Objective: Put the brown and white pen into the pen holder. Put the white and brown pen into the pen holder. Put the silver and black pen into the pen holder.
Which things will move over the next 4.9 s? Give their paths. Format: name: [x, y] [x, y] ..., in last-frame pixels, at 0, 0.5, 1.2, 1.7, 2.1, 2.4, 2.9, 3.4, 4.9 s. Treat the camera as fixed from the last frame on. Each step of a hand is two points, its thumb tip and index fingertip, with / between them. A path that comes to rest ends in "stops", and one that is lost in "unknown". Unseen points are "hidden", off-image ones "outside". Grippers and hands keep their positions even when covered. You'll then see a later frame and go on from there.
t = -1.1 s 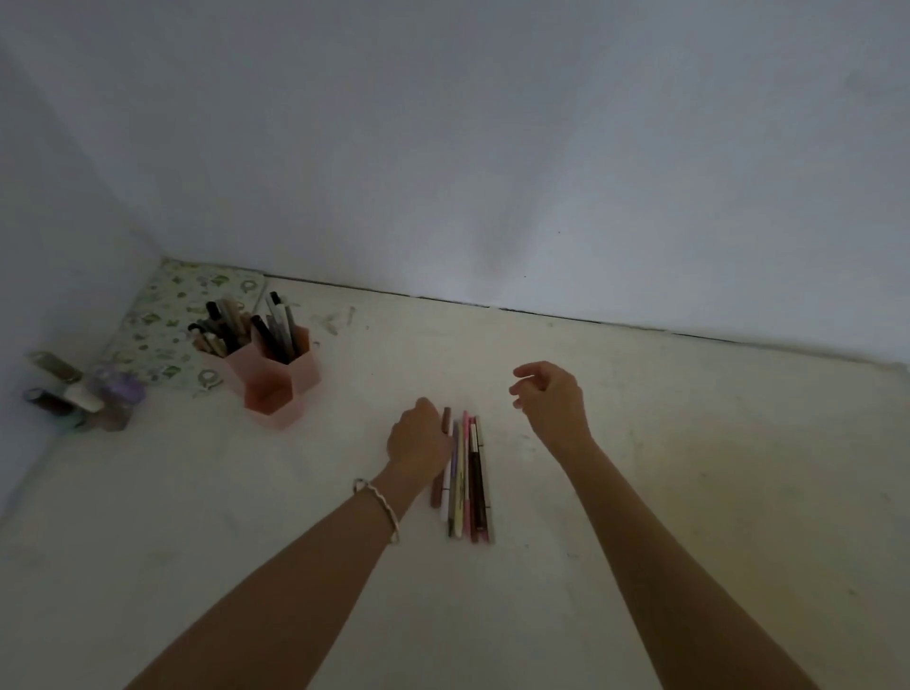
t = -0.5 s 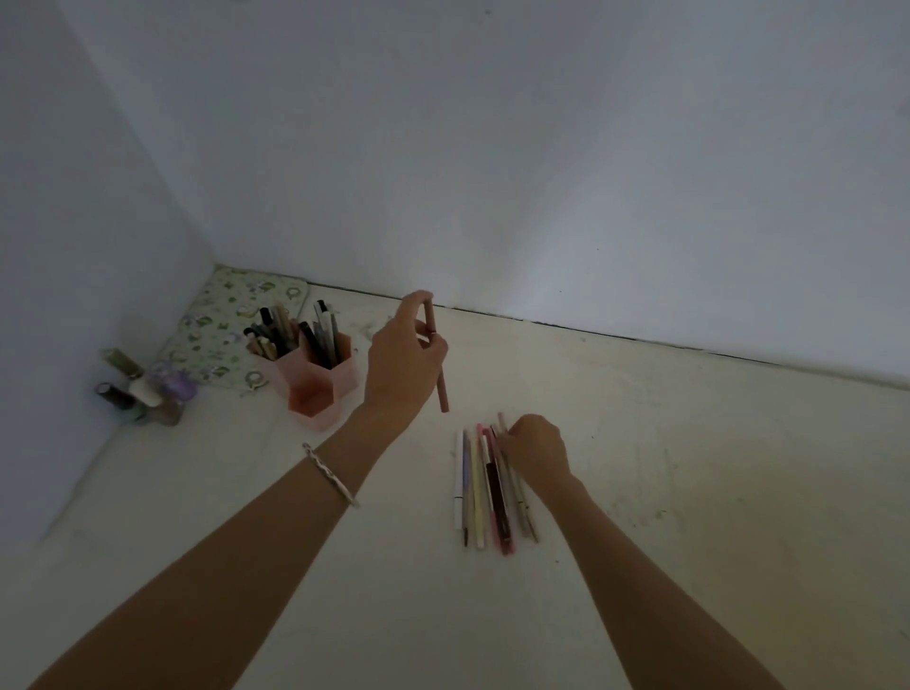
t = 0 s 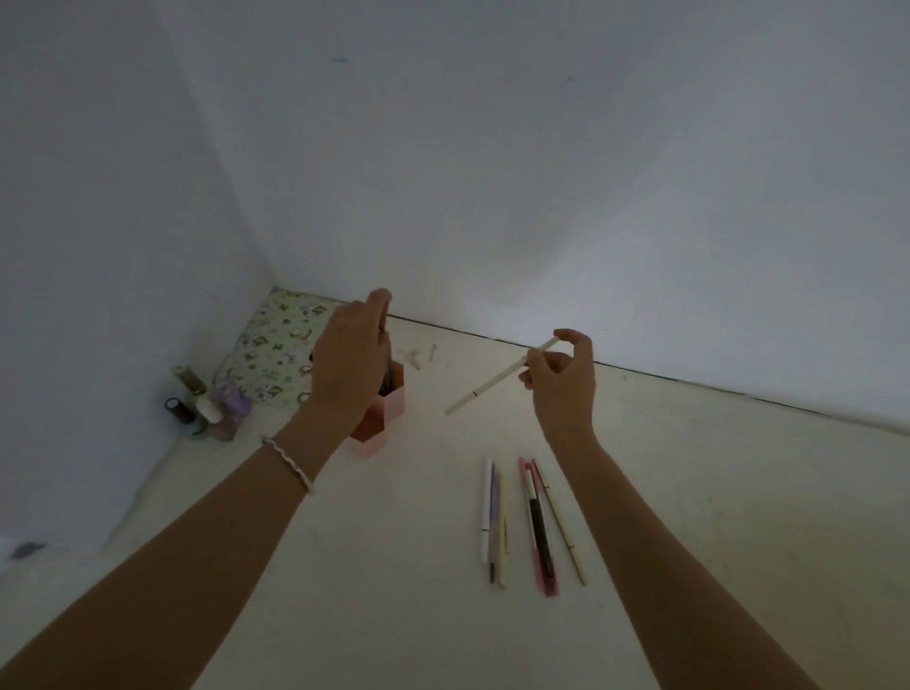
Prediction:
cream pen with dark band: [502, 376] [398, 370] hidden hidden hidden hidden hidden hidden hidden
slim white pen: [486, 511] [486, 511] [476, 479] [400, 311] hidden hidden hidden hidden hidden
slim beige pen: [559, 521] [559, 521] [559, 521] [563, 425] [473, 357] [392, 370] hidden hidden hidden
lilac and silver pen with black tip: [493, 522] [493, 522] [493, 522] [493, 522] [493, 522] [493, 522] [493, 522] [524, 501] hidden
left hand: [383, 331]/[388, 307] [372, 323]/[387, 301] [494, 458]/[490, 429] [420, 301]/[414, 267] [374, 322]/[379, 302] [362, 332]/[375, 301] [513, 482]/[501, 460] [518, 462]/[504, 441] [390, 348]/[398, 334]
right hand: [537, 352]/[552, 335] [424, 365]/[412, 329] [590, 463]/[579, 449] [554, 416]/[568, 362] [483, 352]/[517, 322] [407, 363]/[405, 341] [599, 410]/[591, 385] [590, 467]/[579, 454] [454, 373]/[447, 340]

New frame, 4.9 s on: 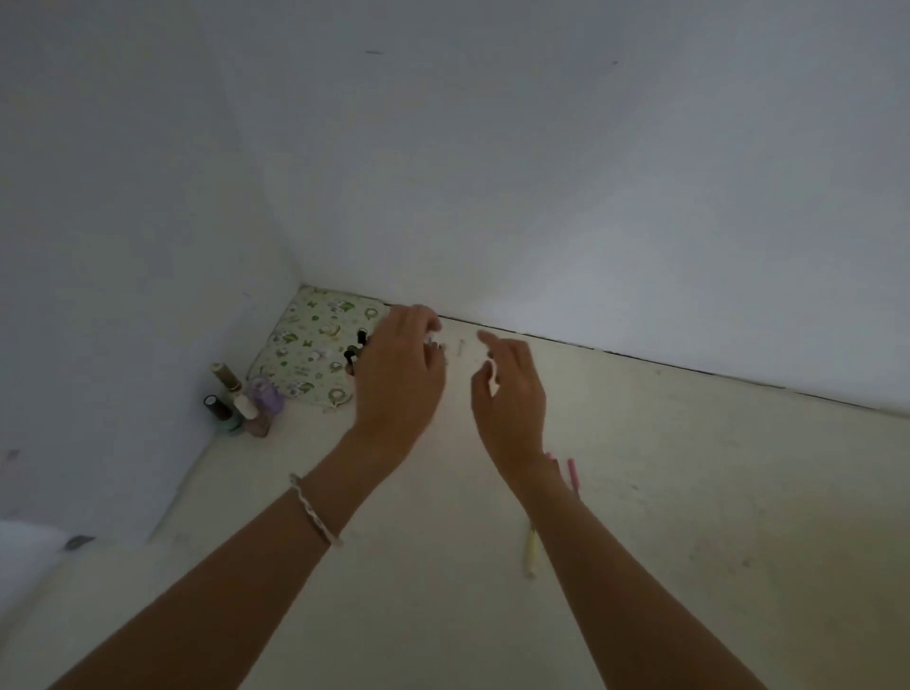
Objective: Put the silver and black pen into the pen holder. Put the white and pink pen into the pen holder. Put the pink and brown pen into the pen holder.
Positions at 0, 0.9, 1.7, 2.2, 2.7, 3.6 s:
pale yellow pen: [532, 545] [559, 384] hidden hidden hidden hidden
white and pink pen: [574, 479] [593, 531] [470, 341] [446, 352] [427, 361] hidden
pink pen: [549, 458] [549, 458] [549, 458] [549, 458] [549, 458] [501, 338]
left hand: [425, 344]/[433, 329] [553, 362]/[558, 320] [402, 291]/[398, 292] [480, 363]/[485, 351] [554, 484]/[541, 461] [482, 312]/[474, 262]
right hand: [489, 369]/[481, 335] [584, 491]/[574, 459] [480, 337]/[514, 299] [537, 369]/[533, 326] [666, 436]/[663, 403] [549, 441]/[548, 392]

